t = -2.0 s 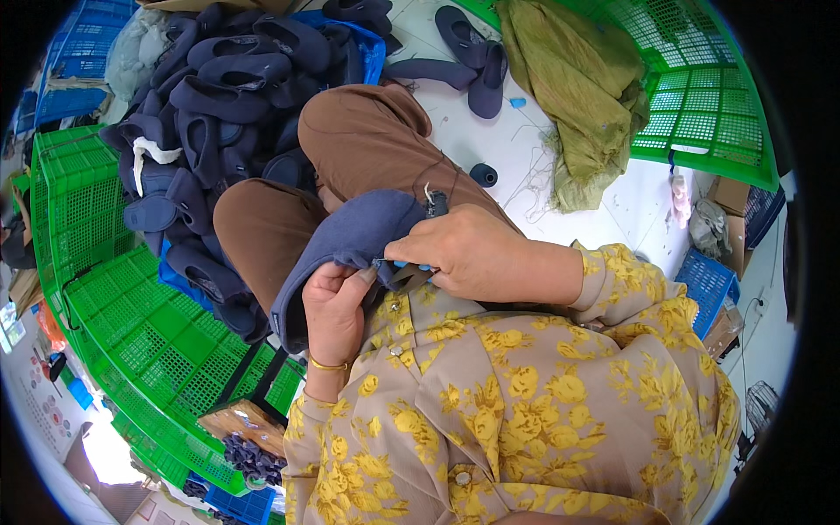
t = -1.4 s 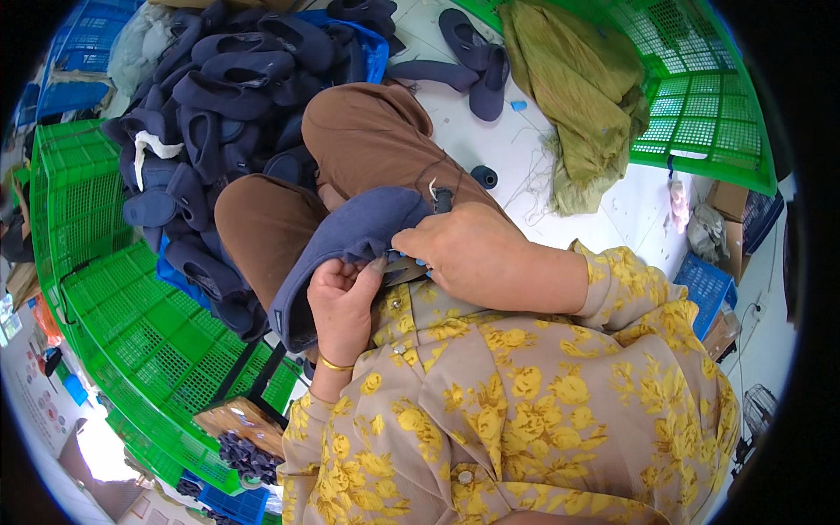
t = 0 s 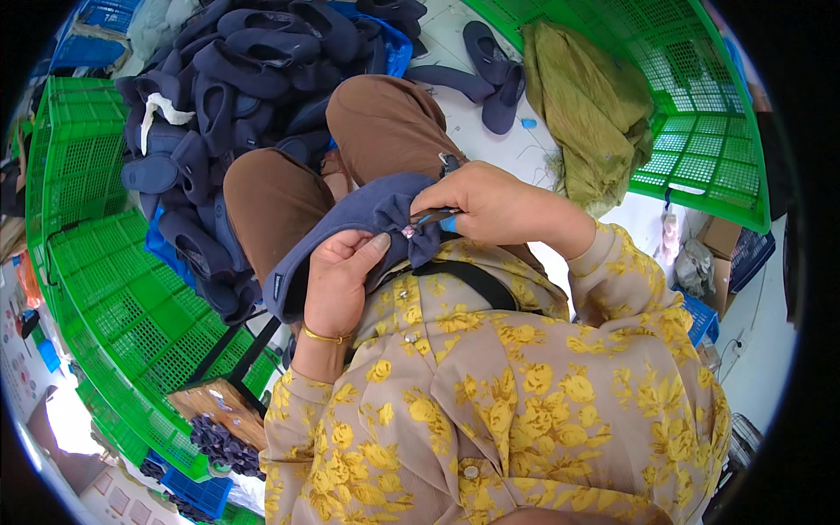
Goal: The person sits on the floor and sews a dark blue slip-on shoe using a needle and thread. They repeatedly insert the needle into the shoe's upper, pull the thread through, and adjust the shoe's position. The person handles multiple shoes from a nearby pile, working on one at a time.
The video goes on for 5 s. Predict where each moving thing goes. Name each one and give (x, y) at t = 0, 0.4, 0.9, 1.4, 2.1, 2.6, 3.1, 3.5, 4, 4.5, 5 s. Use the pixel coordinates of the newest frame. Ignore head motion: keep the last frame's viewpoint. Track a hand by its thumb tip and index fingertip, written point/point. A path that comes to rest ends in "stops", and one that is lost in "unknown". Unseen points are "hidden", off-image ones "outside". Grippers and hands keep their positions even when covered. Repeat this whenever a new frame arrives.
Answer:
dark blue slip-on shoe with bow: (344, 230) (343, 230) (338, 231) (329, 238) (322, 243) (306, 242) (251, 246) (271, 241) (283, 236) (289, 230) (289, 230)
black thread snips: (436, 215) (435, 214) (428, 216) (406, 228) (378, 257) (363, 165) (350, 205) (344, 226) (343, 288) (348, 297) (354, 297)
sewing needle with dark thread: hidden hidden hidden hidden hidden (298, 190) (309, 248) (315, 277) (321, 302) hidden hidden
left hand: (383, 242)/(391, 233) (384, 241)/(387, 238) (382, 239)/(390, 229) (383, 237)/(391, 229) (384, 248)/(386, 229) (374, 263)/(355, 261) (302, 319)/(285, 309) (313, 308)/(286, 291) (318, 315)/(304, 307) (320, 315)/(307, 308) (325, 314)/(309, 309)
right hand: (450, 218)/(415, 218) (452, 218)/(416, 219) (440, 216)/(404, 218) (406, 234)/(390, 190) (397, 251)/(371, 247) (321, 203)/(309, 197) unknown

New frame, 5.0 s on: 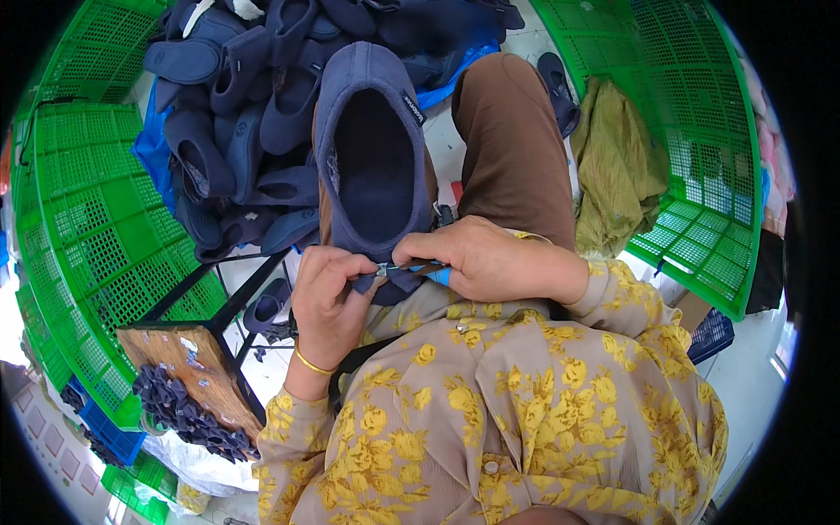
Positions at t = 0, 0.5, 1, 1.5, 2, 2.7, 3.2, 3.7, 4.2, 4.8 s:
black thread snips: (427, 266) (427, 270) (421, 269) (409, 275) (394, 283) (412, 256) (395, 285) (452, 228) (428, 259) (417, 250)
right hand: (441, 266)/(401, 261) (442, 267)/(398, 263) (442, 267)/(395, 261) (428, 278)/(399, 259) (417, 280)/(385, 265) (403, 262)/(393, 254) (413, 270)/(387, 269) (423, 242)/(418, 236) (443, 265)/(416, 254) (432, 253)/(406, 247)

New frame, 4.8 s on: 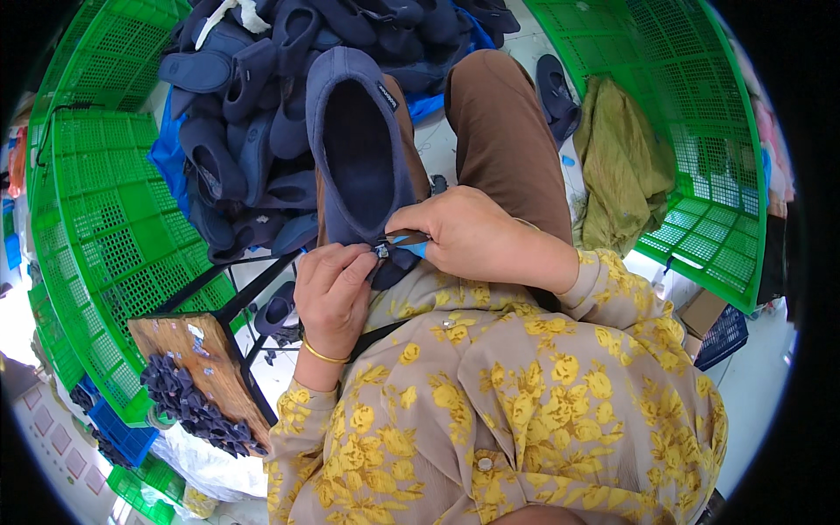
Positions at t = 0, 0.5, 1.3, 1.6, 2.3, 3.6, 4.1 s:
black thread snips: (409, 239) (392, 248) (394, 271) (413, 157) (403, 162) (405, 257) (399, 258)
right hand: (424, 241)/(399, 236) (409, 243)/(382, 231) (406, 243)/(376, 241) (371, 190)/(363, 187) (359, 207)/(357, 199) (427, 263)/(414, 256) (416, 262)/(409, 255)

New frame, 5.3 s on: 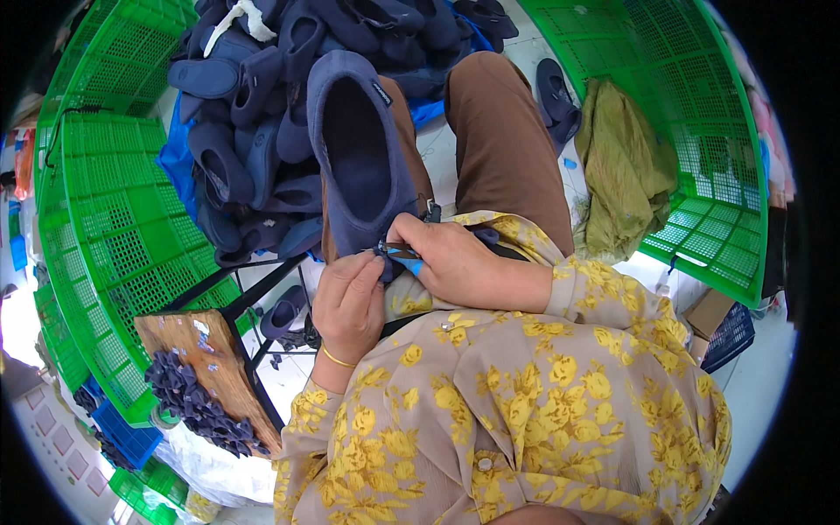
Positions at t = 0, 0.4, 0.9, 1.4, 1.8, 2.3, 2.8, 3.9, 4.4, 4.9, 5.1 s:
dark blue slip-on shoe with bow: (360, 160) (362, 158) (364, 159) (364, 157) (371, 158) (369, 159) (360, 158) (346, 165) (425, 211) stops
black thread snips: (402, 252) (397, 246) (400, 239) (389, 210) (377, 238) (382, 262) (370, 257) (436, 182) (520, 202) (533, 219) (589, 214)
sewing needle with dark thread: hidden hidden hidden (367, 244) hidden hidden hidden (375, 183) (446, 199) (492, 212) hidden
left hand: (372, 274)/(378, 260) (367, 268)/(376, 258) (372, 268)/(378, 260) (375, 271)/(382, 264) (377, 273)/(383, 268) (374, 272)/(379, 264) (375, 271)/(381, 261) (341, 232)/(347, 214) (414, 191)/(404, 188) (413, 153)/(409, 148) (399, 154)/(396, 140)
right hand: (409, 255)/(397, 237) (394, 256)/(377, 236) (390, 253)/(381, 241) (376, 225)/(359, 208) (389, 250)/(381, 238) (403, 247)/(384, 242) (391, 243)/(373, 239) (395, 202)/(383, 200) (488, 212)/(477, 211) (507, 224)/(499, 221) (569, 215)/(562, 211)

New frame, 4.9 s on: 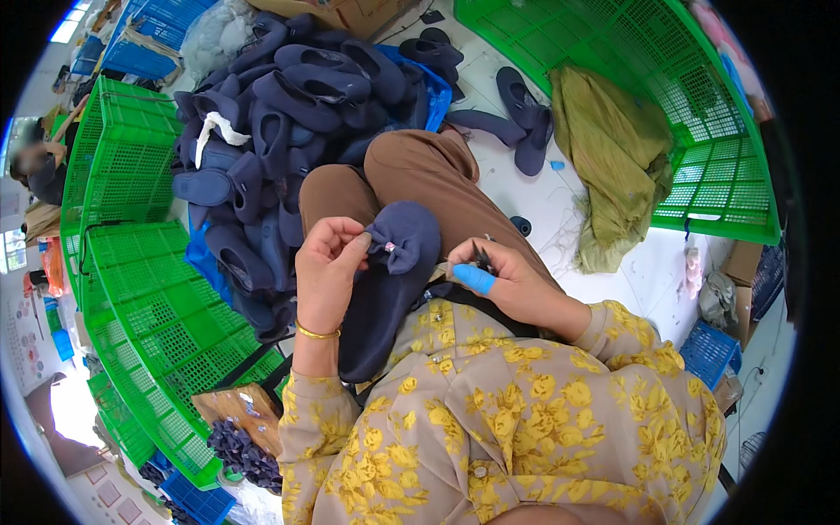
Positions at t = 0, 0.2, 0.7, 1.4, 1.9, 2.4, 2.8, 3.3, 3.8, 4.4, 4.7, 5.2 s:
dark blue slip-on shoe with bow: (387, 282) (385, 279) (392, 278) (396, 268) (407, 268) (417, 265) (412, 269) (416, 267) (408, 257) (412, 263) stops
black thread snips: (483, 261) (549, 231) (634, 203) (446, 239) (459, 274) (455, 291) (472, 279) (467, 270) (459, 280) (491, 231) (508, 230) (463, 261)
left hand: (366, 235)/(362, 231) (354, 239)/(348, 229) (374, 232)/(369, 219) (380, 222)/(384, 229) (384, 226)/(387, 234) (399, 208)/(398, 240) (376, 225)/(377, 232) (414, 253)/(410, 243) (420, 263)/(416, 248) (409, 255)/(407, 244) stops
right hand: (457, 274)/(452, 272) (529, 239)/(522, 237) (628, 185)/(629, 189) (439, 248)/(426, 230) (451, 277)/(453, 264) (452, 290)/(453, 278) (465, 285)/(468, 270) (464, 279)/(463, 262) (451, 287)/(455, 273) (470, 232)/(473, 227) (492, 233)/(489, 219) (465, 272)/(453, 263)

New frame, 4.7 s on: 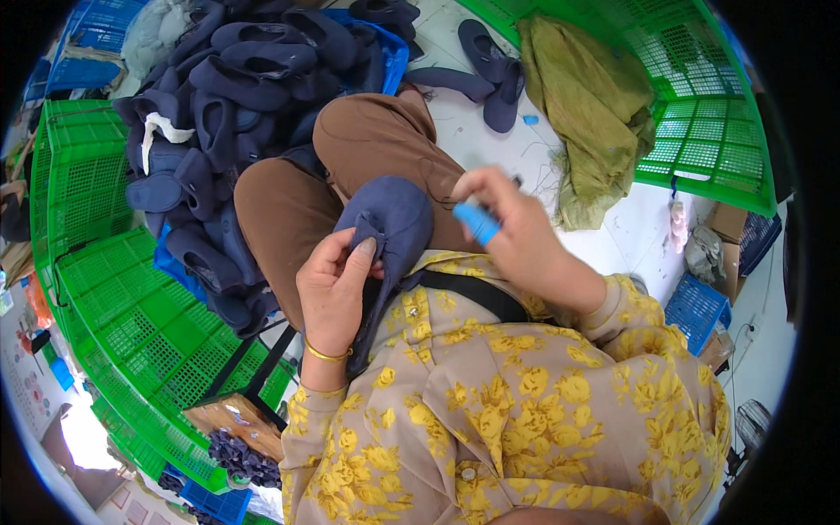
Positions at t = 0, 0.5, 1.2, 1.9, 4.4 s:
dark blue slip-on shoe with bow: (379, 255) (379, 254) (377, 256) (379, 256) (379, 233)
black thread snips: (483, 210) (432, 250) (419, 246) (417, 253) hidden
left hand: (369, 245)/(369, 232) (371, 246)/(372, 232) (369, 244)/(371, 233) (364, 240)/(374, 230) (401, 246)/(387, 248)
right hand: (464, 214)/(459, 197) (435, 263)/(421, 253) (428, 257)/(410, 244) (427, 258)/(407, 242) unknown

